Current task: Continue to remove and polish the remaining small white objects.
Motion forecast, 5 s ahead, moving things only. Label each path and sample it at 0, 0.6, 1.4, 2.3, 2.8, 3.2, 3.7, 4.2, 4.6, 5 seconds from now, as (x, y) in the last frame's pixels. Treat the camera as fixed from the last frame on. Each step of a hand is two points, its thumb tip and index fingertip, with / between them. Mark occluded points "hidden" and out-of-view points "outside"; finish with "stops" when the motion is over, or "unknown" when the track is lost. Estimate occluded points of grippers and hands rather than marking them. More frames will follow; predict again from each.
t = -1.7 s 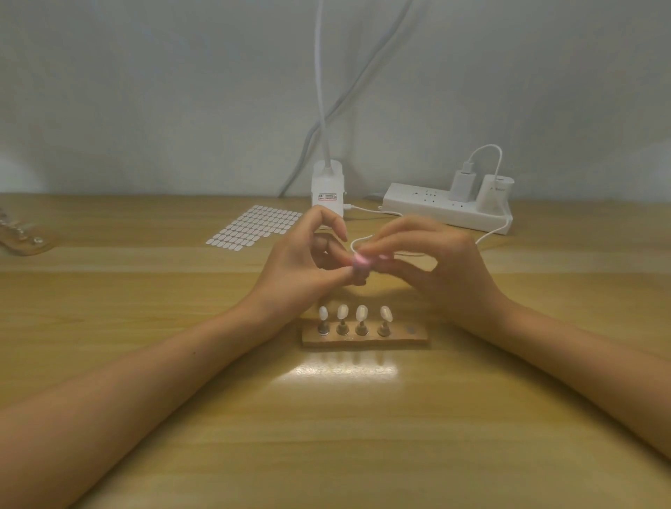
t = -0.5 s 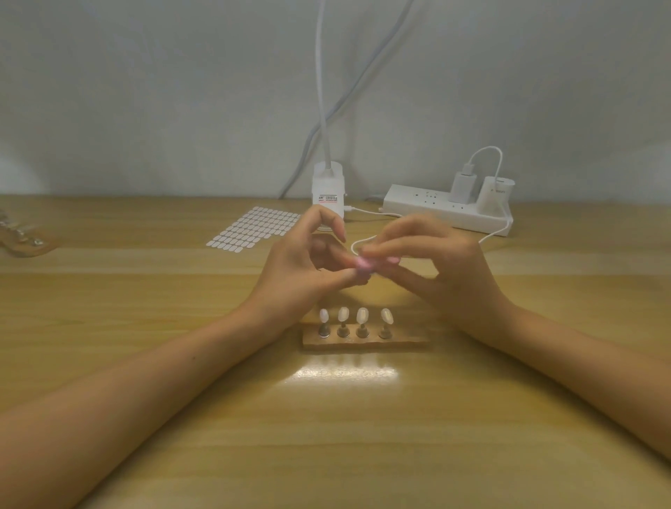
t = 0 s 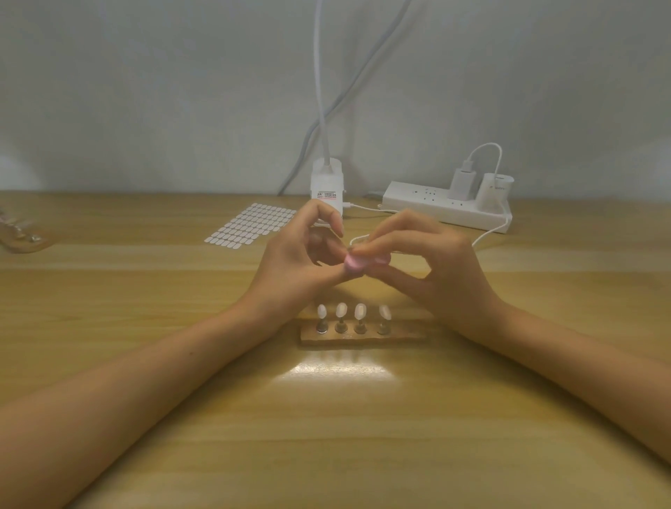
pink nail buffer block: (364, 260) (368, 248) (361, 262) (363, 260) (369, 251) (360, 264) (364, 264) (370, 252) (393, 230) (383, 244)
right hand: (365, 263)/(358, 247) (366, 251)/(360, 236) (357, 266)/(351, 254) (363, 258)/(357, 249) (371, 247)/(366, 243) (362, 258)/(353, 252) (370, 256)/(358, 244) (372, 253)/(362, 244) (389, 233)/(390, 230) (382, 247)/(378, 239)

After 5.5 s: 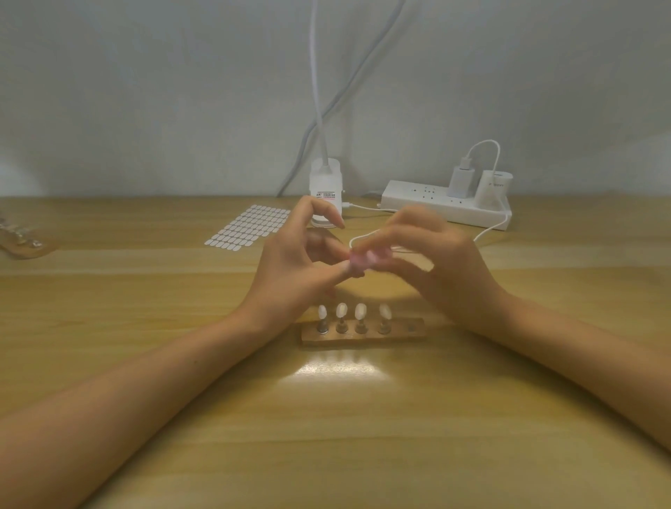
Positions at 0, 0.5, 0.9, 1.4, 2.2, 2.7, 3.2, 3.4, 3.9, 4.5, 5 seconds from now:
pink nail buffer block: (368, 258) (379, 243) (366, 263) (369, 253) (376, 242) (375, 245) (372, 248) (375, 238) (373, 245) (368, 251) (391, 224)
left hand: (371, 261)/(341, 228) (375, 261)/(342, 225) (376, 259)/(344, 223) (375, 259)/(343, 225) (371, 257)/(344, 227) (373, 256)/(338, 230) (374, 256)/(336, 233) (369, 260)/(335, 234) (372, 261)/(344, 234) (371, 255)/(341, 227) (368, 249)/(345, 212)
right hand: (370, 257)/(361, 249) (378, 249)/(369, 241) (372, 259)/(360, 247) (372, 252)/(362, 239) (380, 247)/(371, 228) (377, 254)/(370, 234) (375, 255)/(366, 236) (375, 248)/(368, 230) (376, 248)/(366, 230) (373, 255)/(364, 234) (391, 228)/(387, 205)

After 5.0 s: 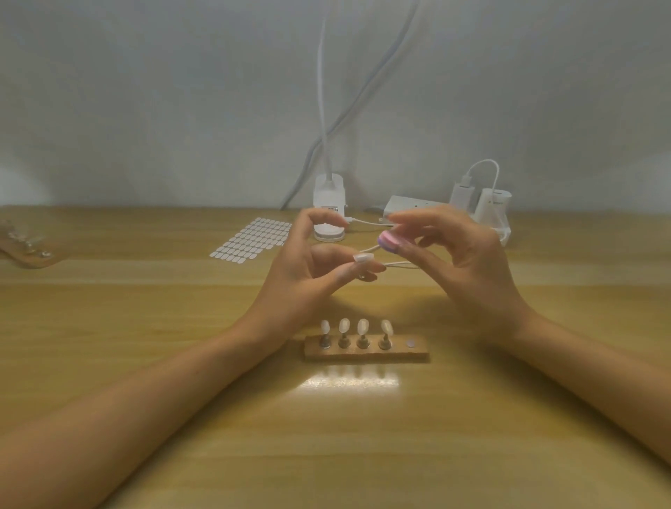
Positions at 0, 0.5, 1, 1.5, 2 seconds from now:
pink nail buffer block: (393, 241) (367, 270) (403, 264) (397, 269) (390, 275)
white nail tip on metal stand: (364, 259) (363, 263) (363, 267) (427, 337) (416, 335)
left hand: (371, 265)/(349, 228) (374, 277)/(352, 235) (369, 272)/(347, 234) (426, 337)/(444, 277) (443, 292)/(408, 219)
right hand: (393, 245)/(389, 222) (366, 271)/(360, 257) (401, 263)/(397, 257) (407, 262)/(395, 249) (419, 311)/(376, 269)

